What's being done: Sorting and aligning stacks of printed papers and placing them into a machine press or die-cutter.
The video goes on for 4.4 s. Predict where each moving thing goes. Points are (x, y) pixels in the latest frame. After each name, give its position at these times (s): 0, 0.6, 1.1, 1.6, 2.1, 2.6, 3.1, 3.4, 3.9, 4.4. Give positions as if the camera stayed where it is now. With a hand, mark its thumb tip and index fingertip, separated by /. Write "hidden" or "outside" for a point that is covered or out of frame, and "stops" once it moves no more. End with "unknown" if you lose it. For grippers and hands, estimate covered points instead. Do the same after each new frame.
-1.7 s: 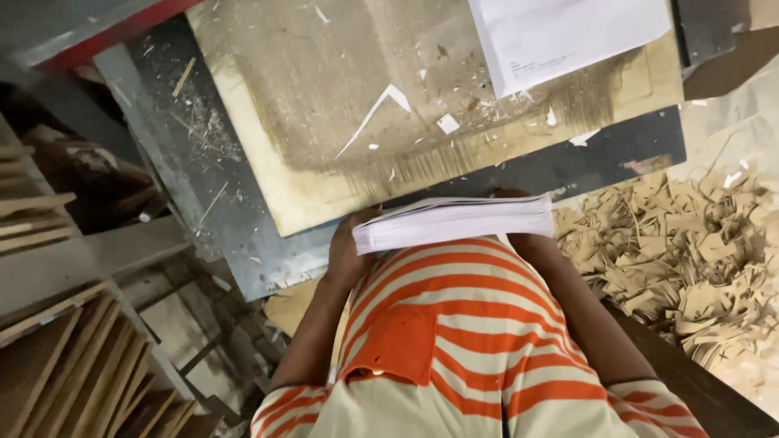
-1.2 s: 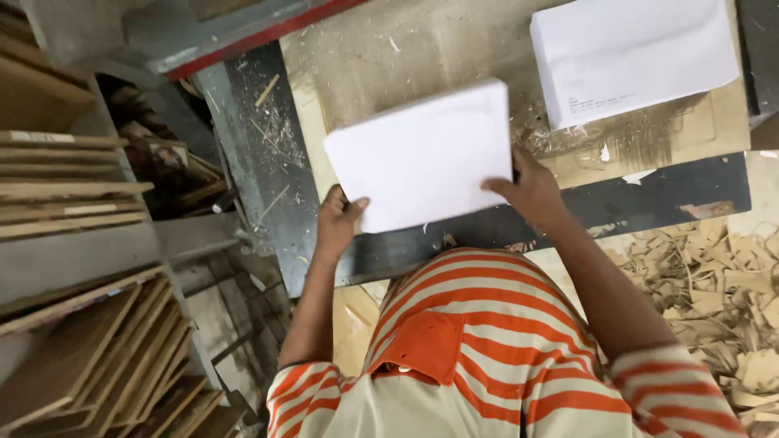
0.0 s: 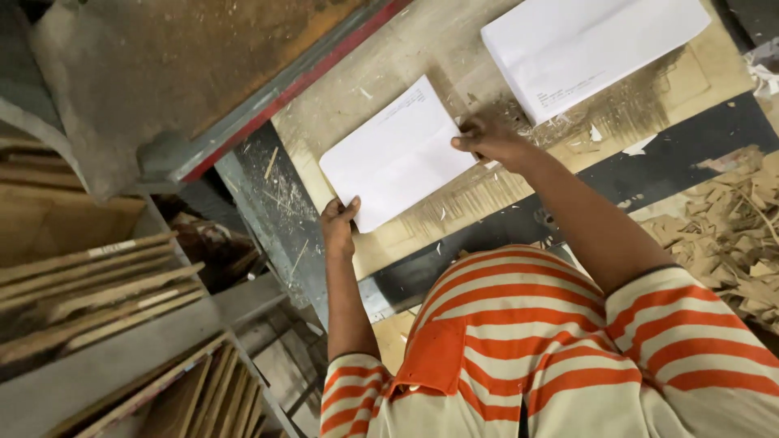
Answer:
left hand: (358, 198)/(355, 194) (360, 201)/(356, 197) (360, 202)/(356, 199) (358, 199)/(354, 197) (353, 197)/(350, 195) (337, 236)/(339, 230) (341, 237)/(338, 233) (341, 236)/(337, 232) (341, 241)/(339, 235) (476, 178)/(462, 155)
right hand: (452, 146)/(465, 138) (471, 172)/(474, 146) (474, 175)/(473, 146) (474, 167)/(471, 143) (472, 165)/(470, 139) (570, 142)/(569, 123) (576, 133)/(564, 113) (575, 134)/(560, 112) (584, 131)/(571, 116) (697, 89)/(710, 53)

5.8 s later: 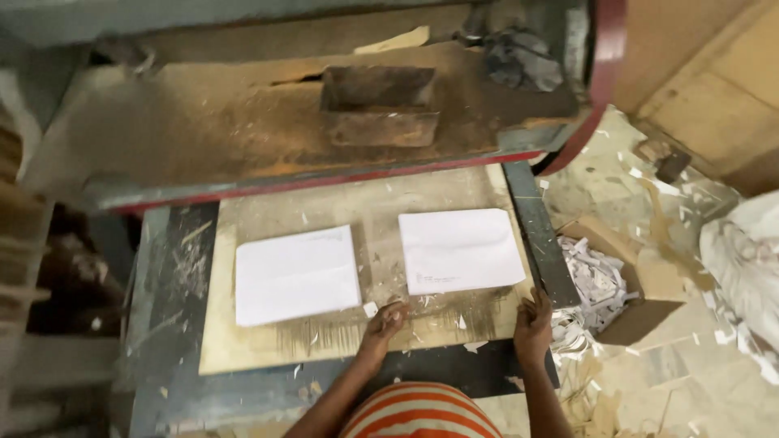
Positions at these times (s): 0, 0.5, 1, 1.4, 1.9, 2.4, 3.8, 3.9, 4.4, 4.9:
rectangular metal cutting die: (379, 107) (379, 107) (395, 230) (410, 342) (385, 330) (384, 263) (382, 258) stops
left hand: (398, 317)/(400, 305) (364, 238)/(349, 208) unknown
right hand: (525, 310)/(539, 291) (519, 322)/(532, 304) (520, 329)/(531, 314) (429, 356)/(469, 331) (426, 329)/(432, 298) (417, 262)/(420, 235) (480, 272)/(485, 259) (506, 295)/(511, 287) (522, 288)/(515, 290) (525, 288)/(515, 292)

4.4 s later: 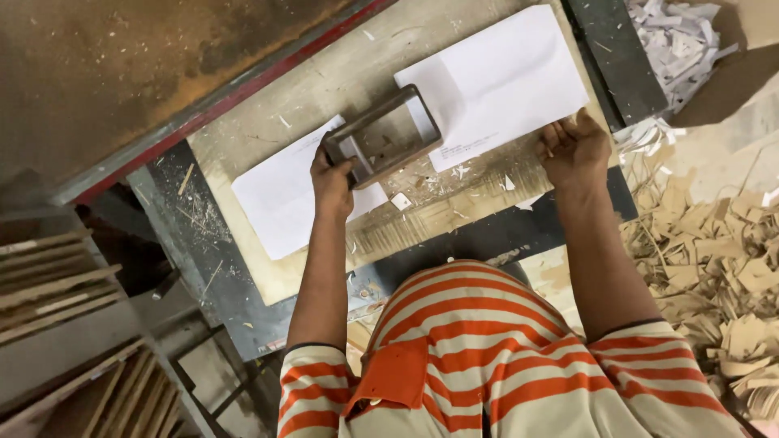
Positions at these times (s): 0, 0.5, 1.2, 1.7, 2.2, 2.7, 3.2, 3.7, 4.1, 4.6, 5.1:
stack of white printed envelopes: (492, 89) (492, 89) (496, 88) (503, 76) (504, 81) (504, 80) (501, 82) (496, 76) stops
rectangular metal cutting die: (382, 136) (382, 135) (384, 138) (387, 138) (391, 143) (391, 143) (389, 144) (391, 138) stops
left hand: (353, 163)/(336, 132) (352, 163)/(336, 134) (355, 165)/(335, 135) (356, 165)/(335, 134) (357, 170)/(336, 136) (358, 171)/(336, 135) (356, 163)/(334, 137) (354, 191)/(357, 174) (366, 195)/(350, 167) stops
right hand: (579, 113)/(570, 120) (583, 111)/(571, 123) (541, 103)/(544, 106) (545, 92)/(558, 83) (544, 103)/(560, 87) (544, 98)/(560, 84) (556, 115)/(567, 105) (444, 150)/(447, 128) (451, 137)/(452, 130) (465, 124)/(455, 114) (452, 142)/(444, 131)

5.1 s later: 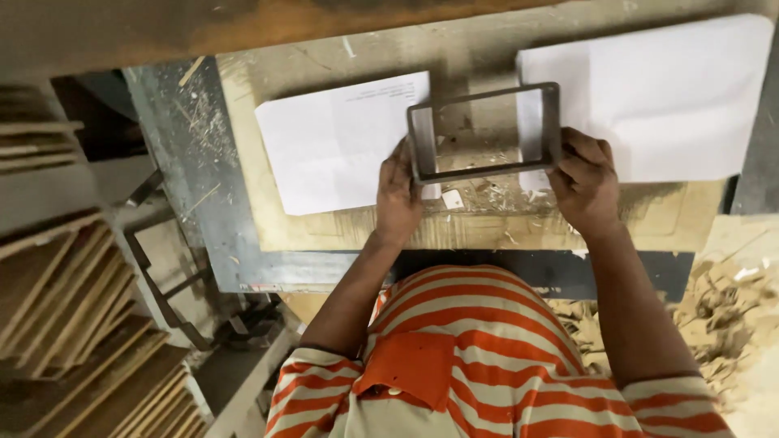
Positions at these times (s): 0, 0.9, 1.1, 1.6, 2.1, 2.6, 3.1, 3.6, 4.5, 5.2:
stack of white printed envelopes: (347, 144) (347, 144) (352, 141) (363, 147) (356, 148) (364, 152) (357, 163) (355, 157) (364, 146) (367, 160)
rectangular metal cutting die: (483, 133) (511, 129) (520, 126) (501, 132) (494, 137) (497, 136) (498, 138) (497, 139) (503, 135) (502, 135)
left hand: (420, 171)/(413, 140) (300, 174)/(262, 156) (295, 171)/(259, 157) (279, 152)/(276, 149) (286, 145)/(286, 154) (287, 150)/(290, 163) (287, 160)/(288, 174) (281, 140)/(281, 152) (289, 140)/(287, 154) (287, 161)/(290, 174)
right hand: (547, 164)/(546, 151) (604, 150)/(593, 131) (607, 144)/(601, 121) (569, 140)/(573, 124) (552, 147)/(555, 133) (560, 149)/(562, 136) (558, 151)/(564, 142) (552, 149)/(557, 138) (565, 150)/(570, 141) (564, 153)/(568, 133)

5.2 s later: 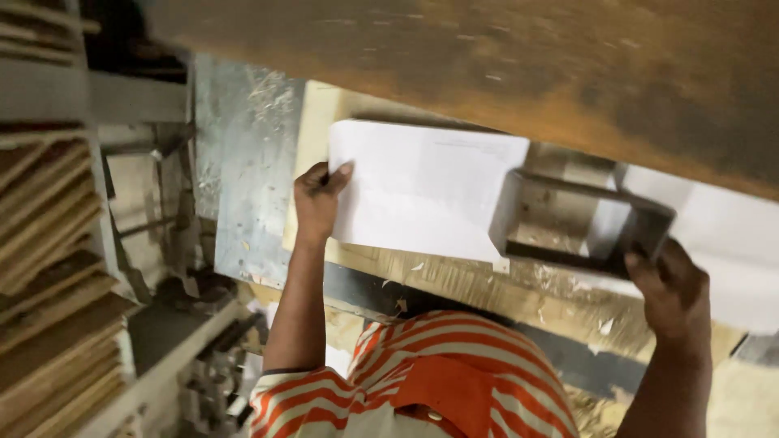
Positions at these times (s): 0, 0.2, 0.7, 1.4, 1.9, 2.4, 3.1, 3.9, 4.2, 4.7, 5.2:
rectangular metal cutting die: (582, 224) (584, 225) (576, 221) (564, 204) (568, 213) (570, 216) (572, 225) (586, 245) stops
left hand: (347, 168)/(344, 181) (351, 168)/(352, 173) (334, 171)/(332, 170) (444, 236)/(448, 203) (499, 240)/(497, 185) (499, 237)/(495, 186) (495, 248)/(494, 191) (365, 318)/(366, 311) (332, 298)/(342, 294) (290, 265)/(304, 249) (283, 255)/(291, 234)
right hand: (631, 260)/(637, 241) (640, 261)/(644, 240) (630, 256)/(641, 236) (638, 290)/(653, 280) (603, 260)/(607, 252) (599, 262)/(610, 252) (606, 271)/(630, 253) (568, 381)/(572, 373) (579, 381)/(567, 370) (592, 372)/(591, 364) (570, 356)/(576, 363)

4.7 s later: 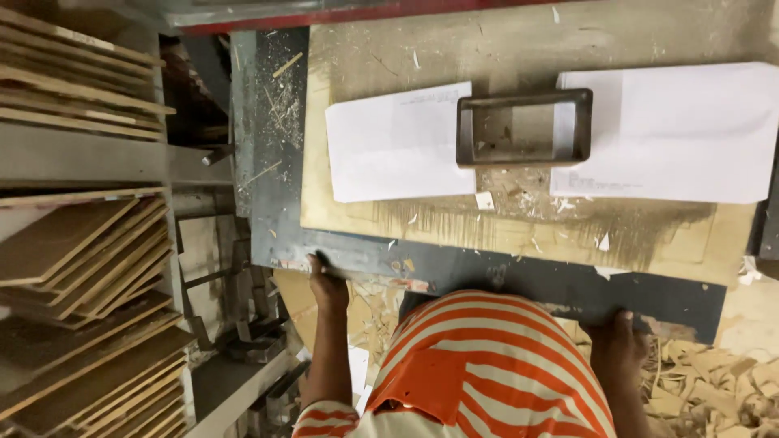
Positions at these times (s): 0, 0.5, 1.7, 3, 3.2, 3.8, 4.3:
stack of white printed envelopes: (402, 142) (402, 142) (402, 142) (401, 179) (401, 176) (401, 162) (396, 137)
sliding press tray with beige cutting board: (514, 140) (511, 144) (531, 137) (507, 189) stops
left hand: (311, 257)/(324, 247) (303, 245)/(311, 234) (327, 207)/(324, 194) (334, 167)/(330, 160) (335, 166)/(329, 162) (334, 166)/(331, 162) (316, 228)/(314, 216)
right hand: (614, 314)/(613, 308) (595, 311)/(604, 318) (620, 299)/(622, 296) (587, 157)/(592, 145) (584, 166)/(594, 139) (611, 215)/(620, 203) (580, 303)/(582, 295)

